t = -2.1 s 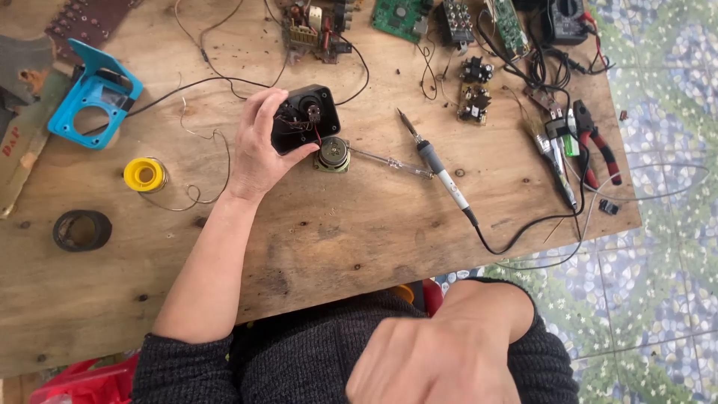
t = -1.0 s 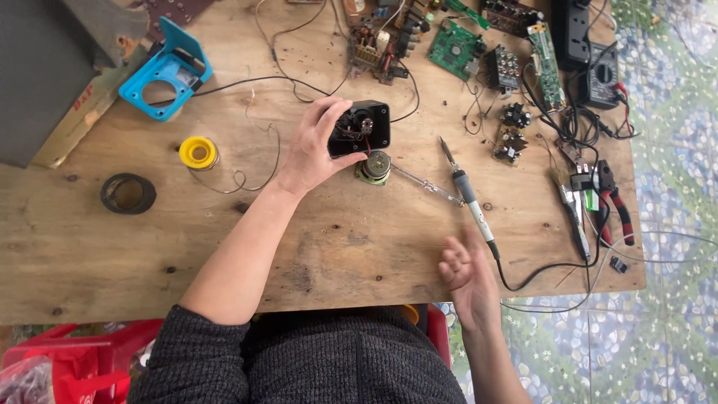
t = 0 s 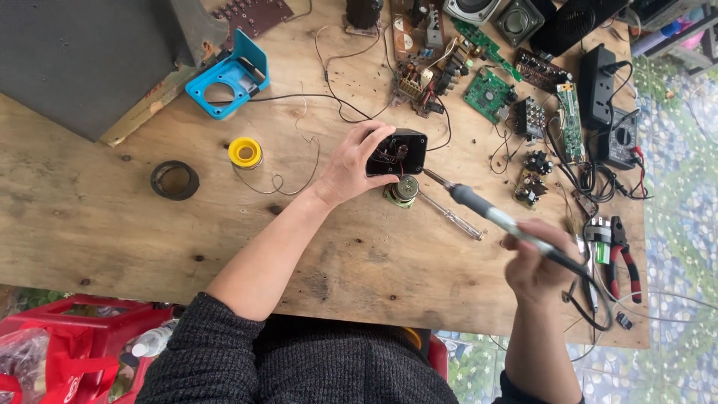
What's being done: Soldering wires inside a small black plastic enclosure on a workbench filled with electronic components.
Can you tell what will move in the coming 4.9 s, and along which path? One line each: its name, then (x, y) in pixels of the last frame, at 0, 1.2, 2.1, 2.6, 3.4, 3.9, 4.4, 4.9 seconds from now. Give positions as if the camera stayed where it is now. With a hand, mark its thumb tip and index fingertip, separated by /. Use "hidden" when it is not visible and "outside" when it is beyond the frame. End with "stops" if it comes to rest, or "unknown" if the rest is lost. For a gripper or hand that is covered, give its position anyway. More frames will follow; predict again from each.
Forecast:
grey and white soldering iron: (494, 214) (444, 162) (449, 151) (479, 132) (447, 157) (467, 147) (482, 141) (475, 154)
right hand: (513, 243)/(514, 226) (450, 166)/(451, 157) (430, 153)/(437, 147) (461, 134)/(461, 130) (432, 159)/(434, 156) (450, 153)/(449, 148) (462, 145)/(459, 143) (459, 163)/(451, 154)

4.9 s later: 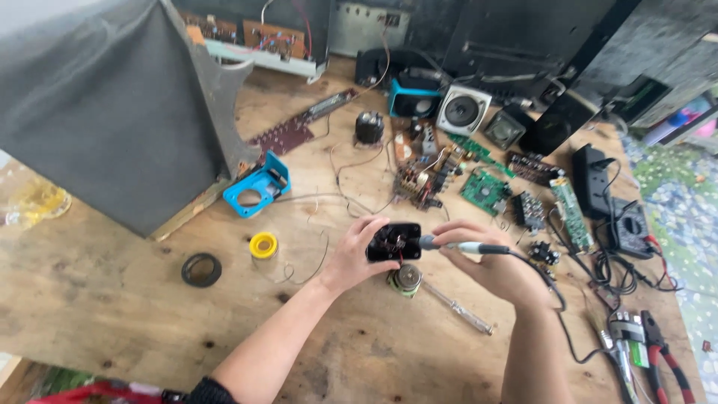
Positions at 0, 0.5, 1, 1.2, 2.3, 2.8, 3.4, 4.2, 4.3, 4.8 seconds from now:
grey and white soldering iron: (454, 246) (462, 252) (462, 280) (458, 284) (468, 286) (460, 294) (458, 297) (456, 300) (451, 300) (462, 298)
left hand: (398, 266)/(388, 219) (399, 264)/(385, 218) (398, 268)/(390, 220) (398, 268)/(390, 221) (400, 269)/(391, 224) (404, 267)/(397, 227) stops
right hand: (440, 254)/(432, 246) (453, 257)/(439, 254) (445, 277)/(442, 266) (444, 280)/(440, 274) (455, 277)/(451, 276) (448, 287)/(444, 284) (446, 287)/(444, 286) (444, 290)/(442, 287) (441, 291)/(437, 288) (447, 287)/(445, 286)

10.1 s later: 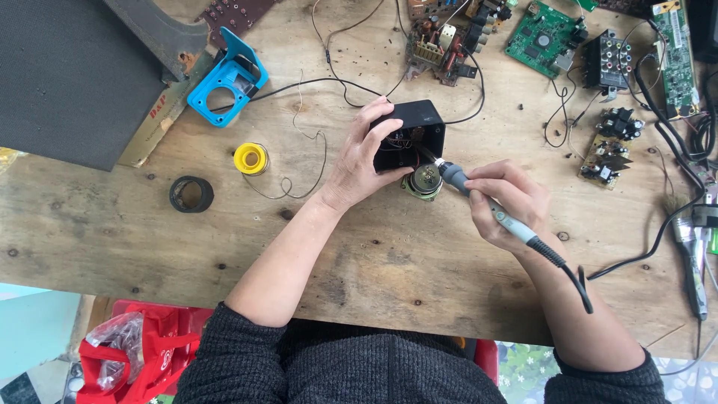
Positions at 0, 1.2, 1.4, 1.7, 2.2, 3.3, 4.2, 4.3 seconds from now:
grey and white soldering iron: (487, 204) (486, 203) (487, 203) (485, 204) (485, 203) (480, 206) (473, 213) (473, 213)
thin solder wire strand: (326, 148) (323, 145) (324, 145) (314, 132) (375, 171) (378, 158) stops
left hand: (416, 165)/(403, 121) (317, 106)/(299, 109) (309, 109)/(304, 113) (313, 109)/(318, 103) (364, 188)/(374, 176) (364, 169)/(373, 159) stops
right hand: (474, 185)/(466, 187) (475, 184)/(466, 185) (474, 185)/(465, 187) (473, 187)/(464, 189) (472, 186)/(464, 188) (466, 189)/(459, 191) (459, 201)/(454, 200) (460, 200)/(455, 199)

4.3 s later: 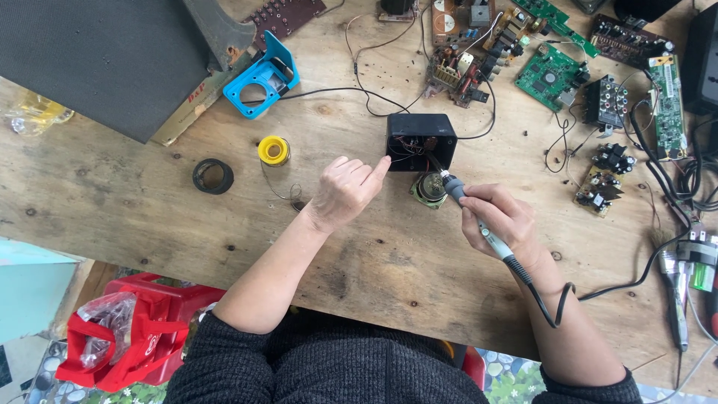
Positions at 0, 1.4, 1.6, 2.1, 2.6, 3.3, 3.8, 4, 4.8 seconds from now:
thin solder wire strand: (393, 160) (397, 157) (396, 156) (397, 154) (398, 153) (402, 149) (299, 194) stops
left hand: (376, 169)/(388, 159) (381, 166)/(394, 155) (382, 162)/(394, 152) (392, 149)/(398, 142) (395, 147)/(402, 144) (398, 144)/(403, 140) stops

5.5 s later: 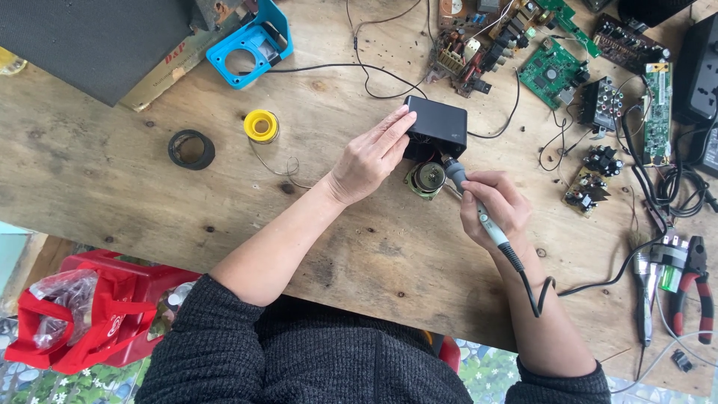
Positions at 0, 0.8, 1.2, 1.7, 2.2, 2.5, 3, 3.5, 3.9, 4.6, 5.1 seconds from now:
left hand: (407, 133)/(411, 128) (407, 133)/(411, 130) (407, 134)/(410, 129) (406, 132)/(410, 128) (407, 132)/(410, 127) (405, 131)/(409, 126) (404, 132)/(404, 129) (402, 130)/(403, 129) (402, 130)/(404, 129) (399, 127)/(403, 120) (400, 115)/(404, 118)
right hand: (468, 190)/(463, 186) (477, 186)/(469, 182) (476, 180)/(470, 176) (473, 186)/(468, 177) (472, 192)/(468, 177) (481, 189)/(474, 173) (472, 193)/(469, 173) (469, 196)/(470, 179) (469, 198)/(467, 184) (476, 194)/(471, 185) (458, 198)/(456, 189)

